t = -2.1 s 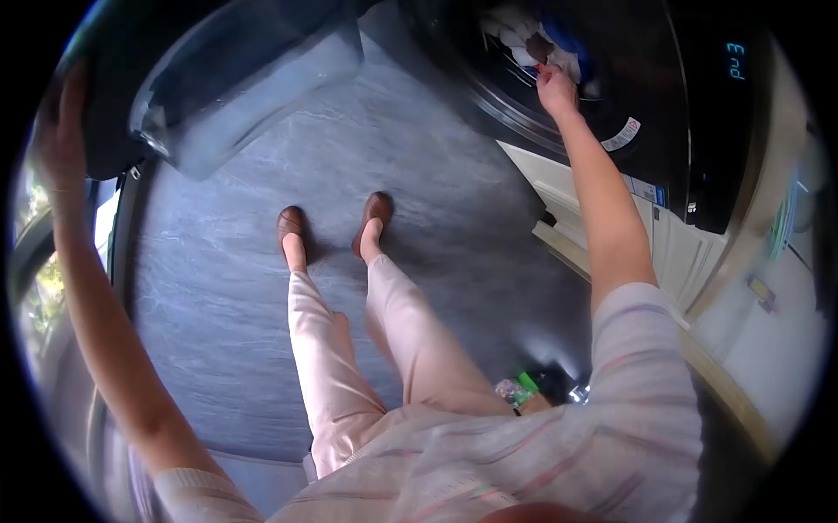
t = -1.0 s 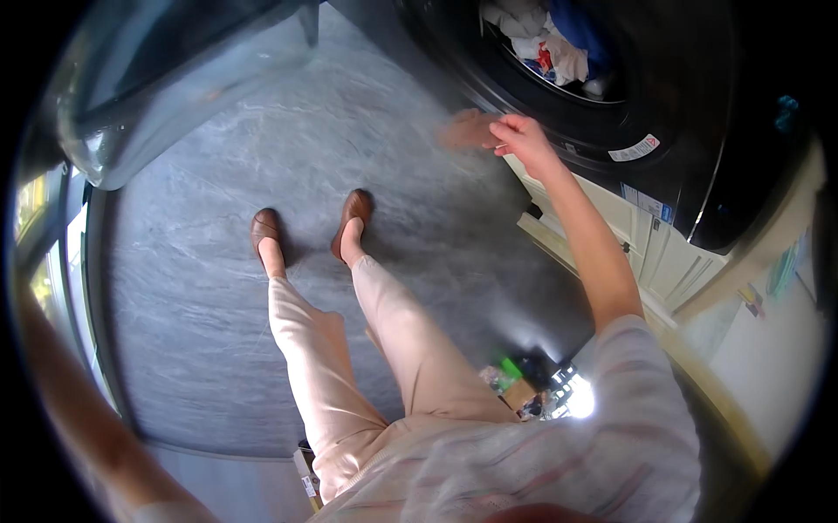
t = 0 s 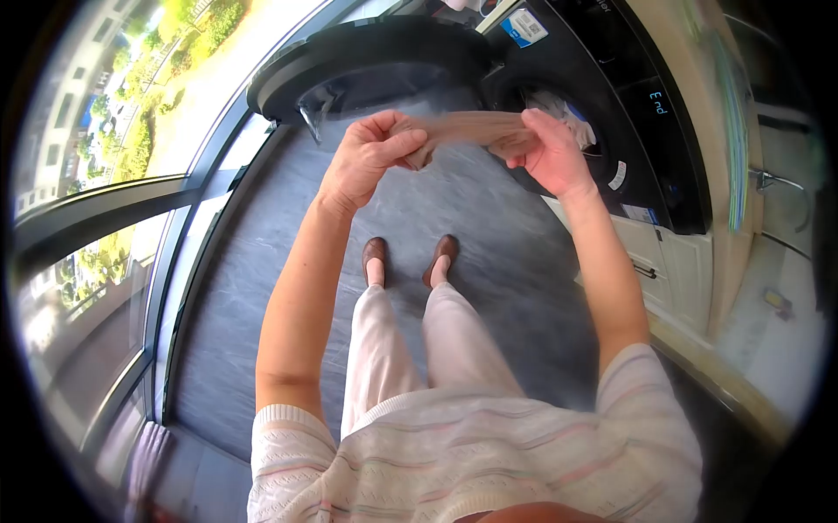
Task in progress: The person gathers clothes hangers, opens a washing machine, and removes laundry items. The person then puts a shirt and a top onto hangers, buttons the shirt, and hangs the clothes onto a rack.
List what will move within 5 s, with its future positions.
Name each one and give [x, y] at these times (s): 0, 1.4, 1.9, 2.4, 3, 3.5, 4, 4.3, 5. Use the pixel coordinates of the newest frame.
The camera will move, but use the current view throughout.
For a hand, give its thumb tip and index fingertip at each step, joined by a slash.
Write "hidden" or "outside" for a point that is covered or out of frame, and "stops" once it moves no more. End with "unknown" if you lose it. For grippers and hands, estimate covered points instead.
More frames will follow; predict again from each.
brown sheer sock: [465, 131] [368, 56] stops
blue button-up shirt: [576, 112] [576, 112] [569, 102] [556, 117] [565, 174] [556, 283] [570, 377] [609, 426] [633, 431]
left hand: [421, 129]/[423, 129] [356, 112]/[351, 95] [453, 306]/[455, 301] [448, 303]/[450, 299] [435, 285]/[435, 279] [556, 247]/[555, 239] [539, 471]/[554, 467] [526, 426]/[543, 392] [574, 311]/[572, 310]
right hand: [530, 112]/[522, 116] [558, 174]/[559, 169] [575, 116]/[585, 107] [558, 131]/[564, 137] [595, 224]/[584, 223] [560, 423]/[556, 422] [607, 345]/[600, 339] [627, 377]/[625, 360] [675, 405]/[683, 392]

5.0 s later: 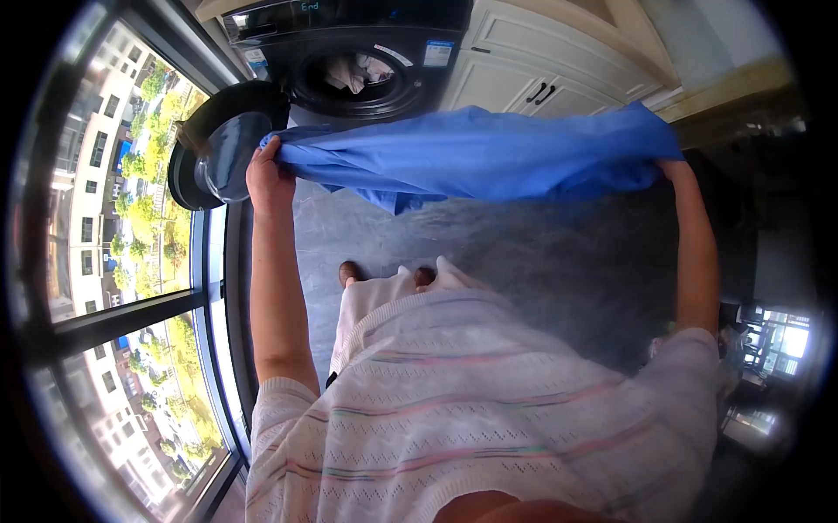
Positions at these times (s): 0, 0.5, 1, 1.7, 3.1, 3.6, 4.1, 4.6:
blue button-up shirt: [471, 157] [222, 158] [290, 193] [290, 226] [282, 184] [323, 189] [411, 350] outside
left hand: [274, 136]/[276, 137] [355, 215]/[353, 180] [365, 292]/[380, 261] [341, 178]/[358, 145] [349, 214]/[329, 171] [305, 190]/[291, 161] [311, 238]/[313, 219] [522, 284]/[531, 183]
right hand: [630, 127]/[627, 109] [505, 182]/[484, 198] [374, 85]/[367, 85] [432, 191]/[425, 156] [331, 90]/[317, 90] [498, 60]/[518, 37] [552, 315]/[557, 300] [744, 394]/[753, 378]

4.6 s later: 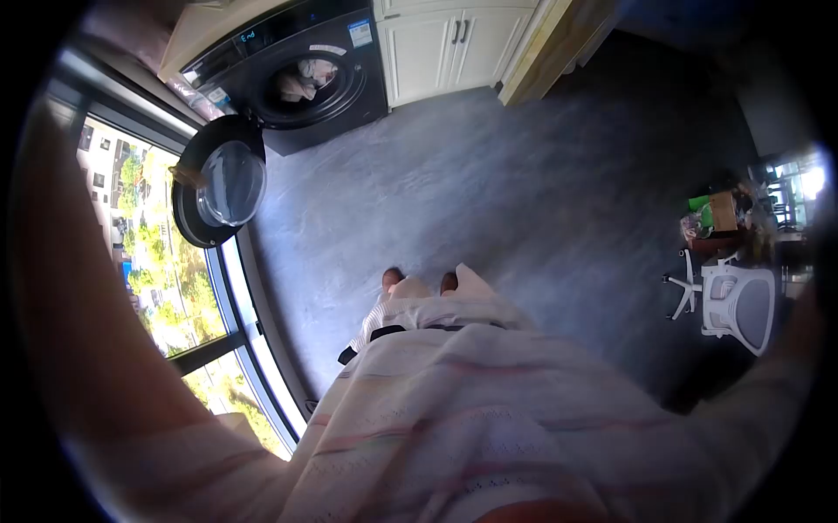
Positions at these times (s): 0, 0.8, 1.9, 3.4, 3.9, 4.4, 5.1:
blue button-up shirt: [681, 20] [595, 19] [364, 212] [238, 82] [250, 96] [190, 182] [156, 231]
lime green wire hanger: hidden hidden hidden outside outside [176, 89] [131, 224]

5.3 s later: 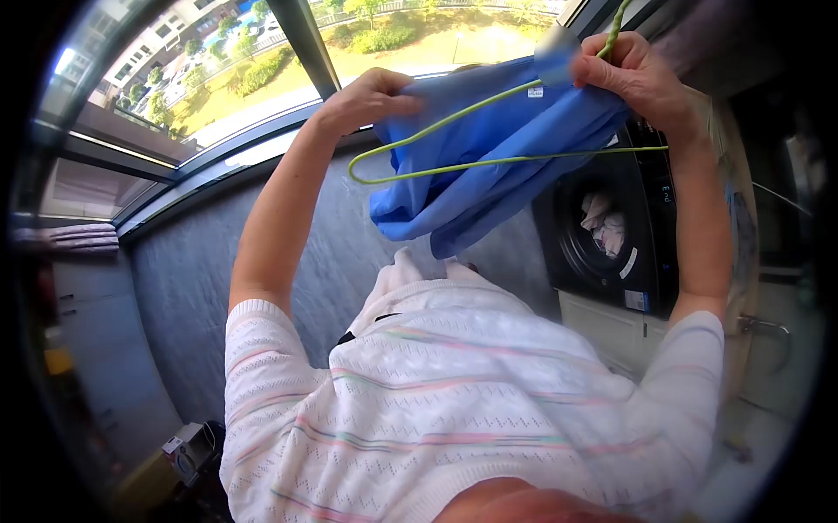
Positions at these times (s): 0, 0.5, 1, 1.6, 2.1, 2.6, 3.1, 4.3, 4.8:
blue button-up shirt: [491, 150] [490, 145] [460, 137] [470, 177] [490, 172] [453, 164] [370, 150] outside outside
lime green wire hanger: [537, 120] [561, 116] [576, 142] [568, 160] [572, 155] [527, 123] [397, 67] outside outside
left hand: [420, 104]/[426, 100] [442, 66]/[444, 67] [511, 199]/[524, 171] [399, 143]/[392, 122] [439, 149]/[422, 142] [416, 100]/[387, 87] [188, 114]/[173, 121] [141, 1]/outside unknown
right hand: [575, 68]/[573, 81] [554, 83]/[567, 99] [568, 124]/[565, 135] [589, 144]/[584, 152] [599, 154]/[588, 139] [546, 111]/[542, 101] [492, 64]/[490, 61] outside unknown

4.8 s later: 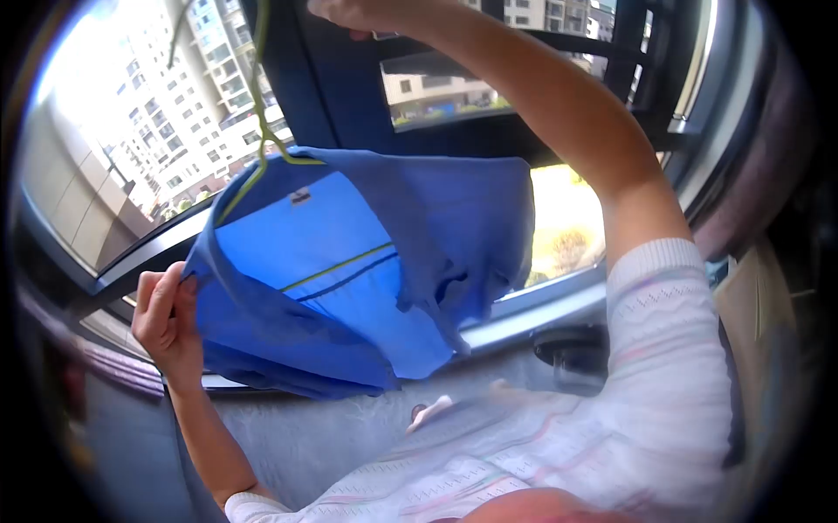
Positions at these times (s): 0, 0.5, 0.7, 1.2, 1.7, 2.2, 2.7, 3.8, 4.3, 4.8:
blue button-up shirt: [360, 268] [334, 252] [337, 257] [341, 207] [337, 174] [322, 163] [320, 151] [320, 151] [355, 171] [350, 175]
lime green wire hanger: [295, 196] [276, 177] [305, 205] [392, 109] [390, 41] [349, 56] [358, 111] stops
left hand: [188, 279]/[182, 262] [146, 237]/[154, 217] [186, 245]/[184, 219] [219, 154]/[215, 140] [221, 71]/[223, 59] [200, 116]/[190, 94] [210, 358]/[209, 314] [233, 251]/[226, 225] [407, 185]/[406, 174] [370, 209]/[362, 191]
right hand: [310, 5]/[345, 8] [499, 89]/[516, 81] [552, 132]/[563, 115] [497, 116]/[492, 126] [493, 50]/[512, 82] [468, 38]/[477, 18] [589, 334]/[601, 276] [562, 221]/[554, 171] [422, 177]/[395, 149] [406, 182]/[404, 178]

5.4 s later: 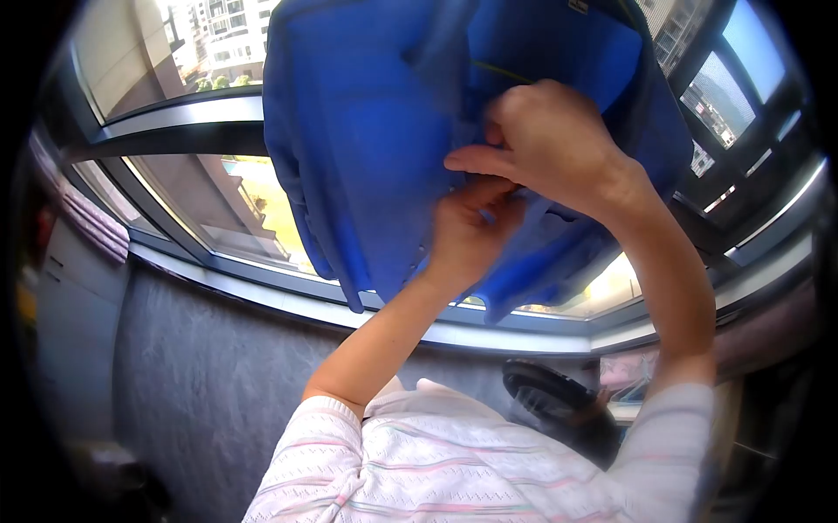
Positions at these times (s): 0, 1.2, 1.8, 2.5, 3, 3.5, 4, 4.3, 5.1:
left hand: [522, 205]/[523, 188] [487, 191]/[489, 178] [490, 196]/[495, 176] [476, 168]/[476, 151] [478, 168]/[480, 156] [466, 160]/[473, 154] [465, 164]/[471, 151] [468, 166]/[475, 160] [486, 173]/[484, 161]
right hand: [477, 155]/[514, 141] [509, 162]/[536, 158] [512, 160]/[533, 159] [503, 157]/[531, 155] [499, 167]/[528, 154] [498, 157]/[513, 143] [504, 161]/[515, 153] [505, 167]/[519, 153] [501, 155]/[534, 151]

